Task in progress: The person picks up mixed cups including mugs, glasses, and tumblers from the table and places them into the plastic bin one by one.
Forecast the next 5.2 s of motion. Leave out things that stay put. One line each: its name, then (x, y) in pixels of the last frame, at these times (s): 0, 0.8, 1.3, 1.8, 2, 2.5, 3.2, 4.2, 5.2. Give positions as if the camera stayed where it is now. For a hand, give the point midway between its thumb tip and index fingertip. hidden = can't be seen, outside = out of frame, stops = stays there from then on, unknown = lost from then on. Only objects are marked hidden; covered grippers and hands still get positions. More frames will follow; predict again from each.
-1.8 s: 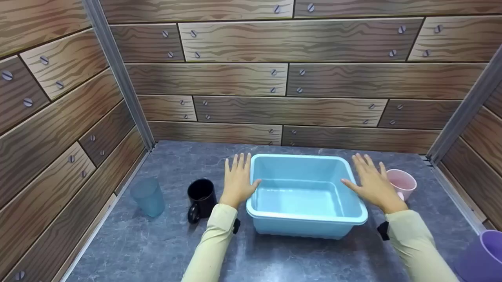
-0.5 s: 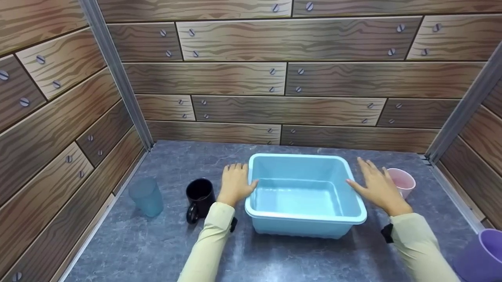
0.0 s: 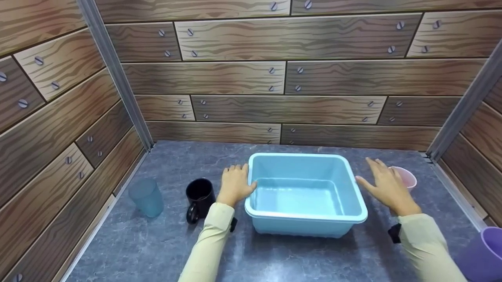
pink mug: (402, 181) (402, 181) (402, 181) (402, 181) (402, 181) (402, 181) (395, 185) stops
right hand: (366, 171) (397, 172) (407, 180) (410, 187) (409, 189) (406, 192) (401, 195) (394, 196) (402, 201)

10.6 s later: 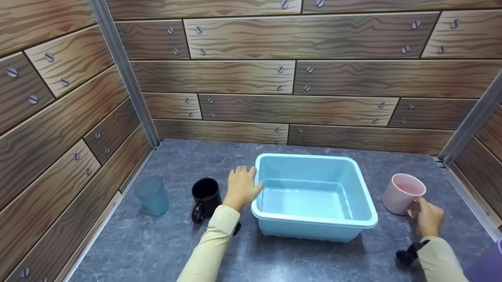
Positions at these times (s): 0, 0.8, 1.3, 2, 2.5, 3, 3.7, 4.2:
pink mug: (404, 193) (414, 166) (407, 156) (392, 148) (375, 147) (355, 148) (329, 153) (315, 155)
right hand: (418, 205) (438, 181) (433, 166) (428, 154) (412, 151) (390, 152) (362, 155) (346, 155)

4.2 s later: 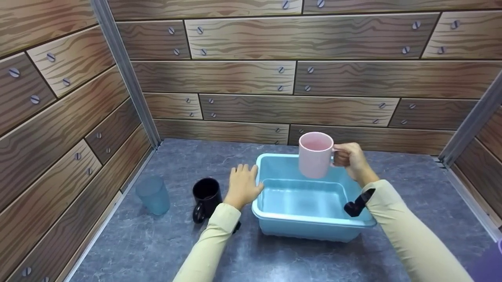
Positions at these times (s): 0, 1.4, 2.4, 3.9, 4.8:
pink mug: (315, 155) (295, 165) (288, 173) (280, 183) (279, 187)
right hand: (347, 156) (323, 163) (315, 169) (304, 177) (301, 181)

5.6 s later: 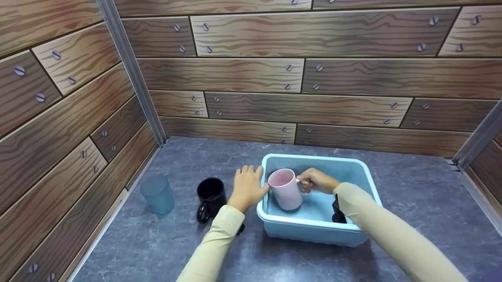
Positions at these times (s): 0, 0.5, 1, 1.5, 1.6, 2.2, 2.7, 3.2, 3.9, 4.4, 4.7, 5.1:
right hand: (308, 183) (309, 186) (307, 187) (306, 189) (306, 189) (305, 192) (306, 193) (306, 193) (311, 185) (318, 172) (322, 163) (326, 157)

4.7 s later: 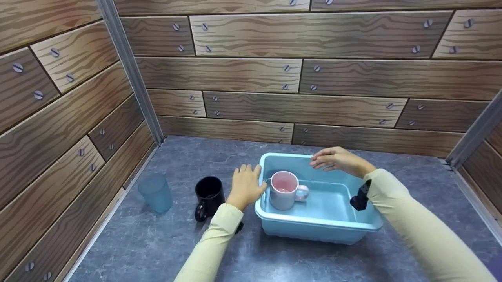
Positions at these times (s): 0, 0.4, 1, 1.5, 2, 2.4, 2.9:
right hand: (319, 162) (324, 156) (347, 152) (365, 155) (380, 159) (396, 169) (418, 175)

